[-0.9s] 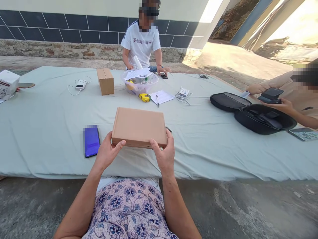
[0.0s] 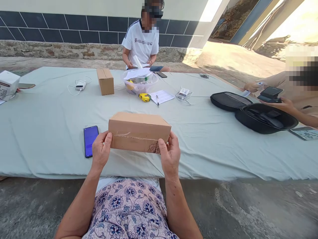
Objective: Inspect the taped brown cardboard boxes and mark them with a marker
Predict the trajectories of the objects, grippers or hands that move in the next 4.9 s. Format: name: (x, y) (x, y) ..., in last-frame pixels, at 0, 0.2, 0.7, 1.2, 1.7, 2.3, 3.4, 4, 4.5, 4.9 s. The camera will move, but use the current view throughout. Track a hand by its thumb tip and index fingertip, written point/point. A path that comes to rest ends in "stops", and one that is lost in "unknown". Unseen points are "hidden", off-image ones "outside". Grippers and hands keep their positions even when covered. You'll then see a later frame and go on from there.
taped brown cardboard box with scribbles: (140, 132) (141, 133) (137, 135) (136, 135) (135, 128) (136, 128) (133, 136) (130, 144) (125, 140) (125, 141)
left hand: (110, 133)/(112, 135) (115, 135)/(114, 135) (118, 136)/(112, 139) (112, 133)/(111, 138) (112, 130)/(109, 128) (114, 132)/(108, 125) (121, 142)/(111, 133) (105, 132)/(105, 134) (103, 131)/(100, 125) (99, 135)/(98, 130)
right hand: (161, 138)/(165, 128) (156, 138)/(165, 129) (151, 139)/(160, 129) (159, 136)/(158, 127) (156, 129)/(155, 122) (162, 131)/(159, 122) (143, 134)/(160, 124) (155, 135)/(154, 129) (150, 142)/(151, 126) (150, 141)/(150, 126)

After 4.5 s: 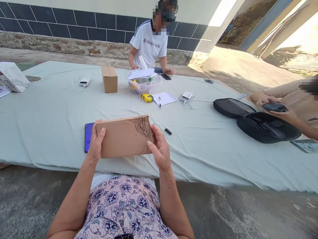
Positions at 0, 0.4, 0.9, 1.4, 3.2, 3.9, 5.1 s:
taped brown cardboard box with scribbles: (125, 137) (125, 138) (127, 127) (128, 118) (129, 125) (124, 128) (126, 125)
left hand: (104, 127)/(101, 121) (100, 130)/(99, 126) (99, 125)/(106, 126) (111, 128)/(115, 130) (120, 136)/(116, 126) (103, 132)/(111, 130) (103, 134)/(118, 128)
right hand: (149, 141)/(151, 125) (149, 140)/(151, 126) (152, 137)/(163, 122) (139, 142)/(150, 125) (134, 147)/(131, 142) (145, 143)/(143, 138) (151, 140)/(147, 132)

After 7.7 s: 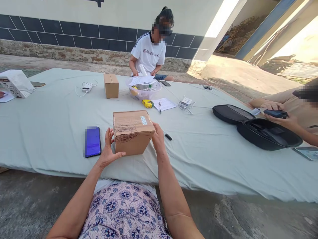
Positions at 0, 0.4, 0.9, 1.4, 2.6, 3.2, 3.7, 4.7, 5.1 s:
taped brown cardboard box with scribbles: (133, 132) (133, 133) (132, 130) (125, 129) (131, 131) (128, 132) (130, 131) (134, 124) (134, 124)
black marker: (156, 137) (157, 139) (175, 142) (150, 158) (160, 160) (160, 137) (157, 139) (152, 140) (152, 140)
left hand: (125, 152)/(109, 128) (128, 153)/(115, 125) (130, 148)/(115, 127) (127, 146)/(115, 129) (125, 147)/(116, 131) (126, 146)/(114, 128) (130, 147)/(115, 129) (82, 136)/(81, 132) (87, 138)/(89, 143)
right hand: (150, 125)/(147, 123) (155, 139)/(153, 135) (171, 146)/(172, 134) (145, 156)/(144, 148) (152, 157)/(152, 150) (157, 137)/(159, 132) (155, 142)/(157, 137) (154, 144)/(155, 139) (153, 146)/(152, 142)

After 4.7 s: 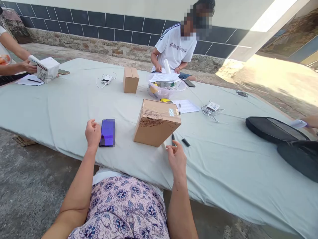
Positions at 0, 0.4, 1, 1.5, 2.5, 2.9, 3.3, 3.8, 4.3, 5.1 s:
smartphone with purple screen: (107, 133) (111, 132) (119, 137) (120, 135) (143, 140) (142, 141) (137, 137) (119, 129) (111, 130) (109, 129)
left hand: (99, 125)/(97, 121) (102, 128)/(104, 133) (112, 130)/(113, 133) (113, 130)/(113, 129) (131, 134)/(126, 135) (130, 134)/(126, 135) (125, 131)/(120, 132) (109, 124)/(107, 125) (106, 126)/(106, 125) (145, 120)/(149, 111)
right hand: (169, 146)/(171, 141) (168, 147)/(167, 143) (162, 148)/(162, 142) (160, 149)/(158, 149) (137, 167)/(137, 155) (136, 168)/(137, 156) (135, 168)/(136, 154) (139, 160)/(138, 155) (144, 157)/(142, 154) (156, 147)/(160, 140)

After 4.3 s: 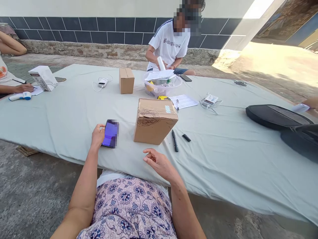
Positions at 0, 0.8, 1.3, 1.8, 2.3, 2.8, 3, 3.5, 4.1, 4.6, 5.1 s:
taped brown cardboard box with scribbles: (155, 121) (156, 121) (155, 123) (157, 131) (152, 131) (153, 131) (152, 131) (153, 133) (151, 131) (150, 126) (153, 130)
left hand: (105, 129)/(105, 128) (141, 120)/(145, 110) (134, 123)/(134, 118) (133, 128)/(133, 129) (131, 131)/(130, 133) (128, 131)/(129, 132) (126, 131)/(128, 133) (126, 133)/(128, 135) (126, 132)/(127, 134) (132, 129)/(129, 131) (139, 133)/(136, 137)
right hand: (144, 157)/(143, 154) (157, 146)/(160, 139) (171, 143)/(177, 134) (182, 143)/(188, 135) (177, 142)/(184, 132) (172, 140)/(181, 128) (170, 138)/(179, 126) (172, 140)/(179, 129) (173, 142)/(177, 132) (172, 143)/(173, 142) (155, 140)/(171, 133)

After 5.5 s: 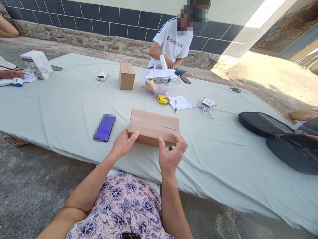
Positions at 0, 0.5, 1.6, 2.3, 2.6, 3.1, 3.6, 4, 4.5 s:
taped brown cardboard box with scribbles: (154, 127) (152, 128) (147, 130) (142, 133) (148, 133) (154, 132) (148, 137) (146, 140) (139, 132)
left hand: (137, 131)/(135, 134) (131, 131)/(130, 124) (129, 126)/(123, 123) (130, 125)/(117, 115) (136, 128)/(127, 115) (152, 147)/(151, 133) (136, 132)/(136, 126) (131, 129)/(133, 126) (115, 121)/(118, 122)
right hand: (160, 138)/(172, 134) (175, 141)/(182, 136) (158, 141)/(176, 132) (165, 147)/(166, 139) (162, 146)/(165, 139) (160, 143)/(175, 136) (168, 144)/(167, 136) (161, 143)/(162, 141) (153, 146)/(156, 141)

